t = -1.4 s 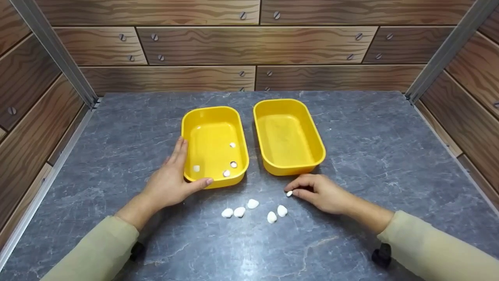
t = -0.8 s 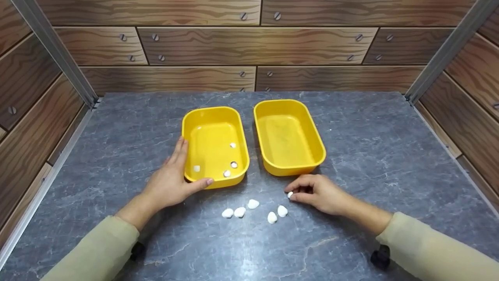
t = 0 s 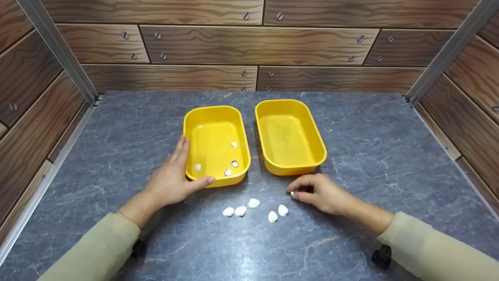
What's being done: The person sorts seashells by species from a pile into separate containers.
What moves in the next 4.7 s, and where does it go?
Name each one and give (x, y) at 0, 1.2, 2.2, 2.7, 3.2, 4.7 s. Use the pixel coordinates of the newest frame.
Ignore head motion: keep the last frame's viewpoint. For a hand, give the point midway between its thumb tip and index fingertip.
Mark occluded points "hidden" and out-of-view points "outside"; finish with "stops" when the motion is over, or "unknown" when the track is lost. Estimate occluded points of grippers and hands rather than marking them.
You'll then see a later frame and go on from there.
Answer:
small white seashell: (292, 194) (224, 146) (219, 171) stops
right hand: (295, 197) (229, 149) (235, 133) (258, 136) (296, 129) (310, 146)

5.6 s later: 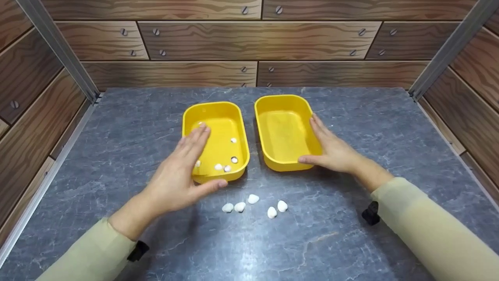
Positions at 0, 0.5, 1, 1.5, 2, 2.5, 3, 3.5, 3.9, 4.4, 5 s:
white ribbed seashell: (228, 208) (228, 208) (228, 208) (228, 208) (228, 208) (228, 208) (227, 208) (225, 207) (227, 204) (235, 199) (267, 136)
left hand: (226, 158) (247, 198) (240, 208) (237, 211) (238, 210) (237, 211) (237, 210) (236, 209) (235, 205) (243, 199) (275, 139)

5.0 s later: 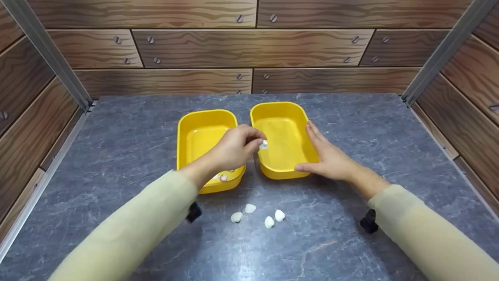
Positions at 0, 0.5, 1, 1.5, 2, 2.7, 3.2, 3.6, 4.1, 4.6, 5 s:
white ribbed seashell: (264, 144) (279, 168) stops
left hand: (271, 147) (282, 139) (276, 156) (255, 195) (246, 217) (246, 220) (247, 220) (248, 220) (248, 221) (248, 222) (252, 222)

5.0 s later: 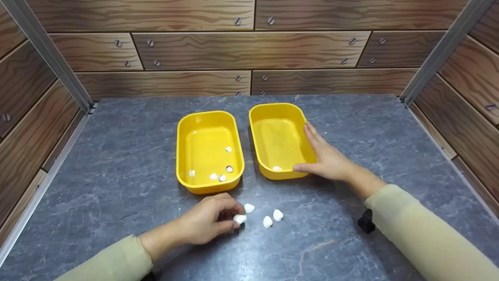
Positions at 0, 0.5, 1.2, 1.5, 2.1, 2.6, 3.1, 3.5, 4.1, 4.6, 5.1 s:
white ribbed seashell: (239, 219) (254, 176) (273, 128) (277, 125) (279, 127) (288, 155) stops
left hand: (250, 222) (265, 182) (282, 135) (286, 132) (288, 133) (287, 131) (292, 149) (284, 176) (260, 209) (256, 212) (256, 211)

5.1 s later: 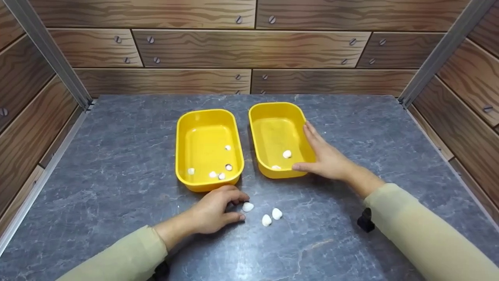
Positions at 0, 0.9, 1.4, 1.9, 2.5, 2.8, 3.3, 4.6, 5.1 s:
white ribbed seashell: (247, 207) (247, 207) (247, 207) (247, 207) (248, 208) (247, 208) (247, 210) (267, 135) (273, 128)
left hand: (255, 210) (255, 210) (256, 210) (255, 209) (255, 211) (255, 211) (255, 212) (275, 141) (281, 133)

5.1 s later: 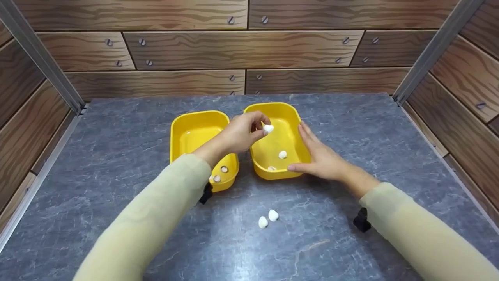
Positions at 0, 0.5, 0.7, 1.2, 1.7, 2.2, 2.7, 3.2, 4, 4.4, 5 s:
white ribbed seashell: (268, 129) (272, 136) (283, 157) stops
left hand: (276, 134) (277, 134) (277, 132) (289, 144) (291, 183) (277, 218) (271, 225) (270, 226) (267, 226) (267, 226) (271, 221)

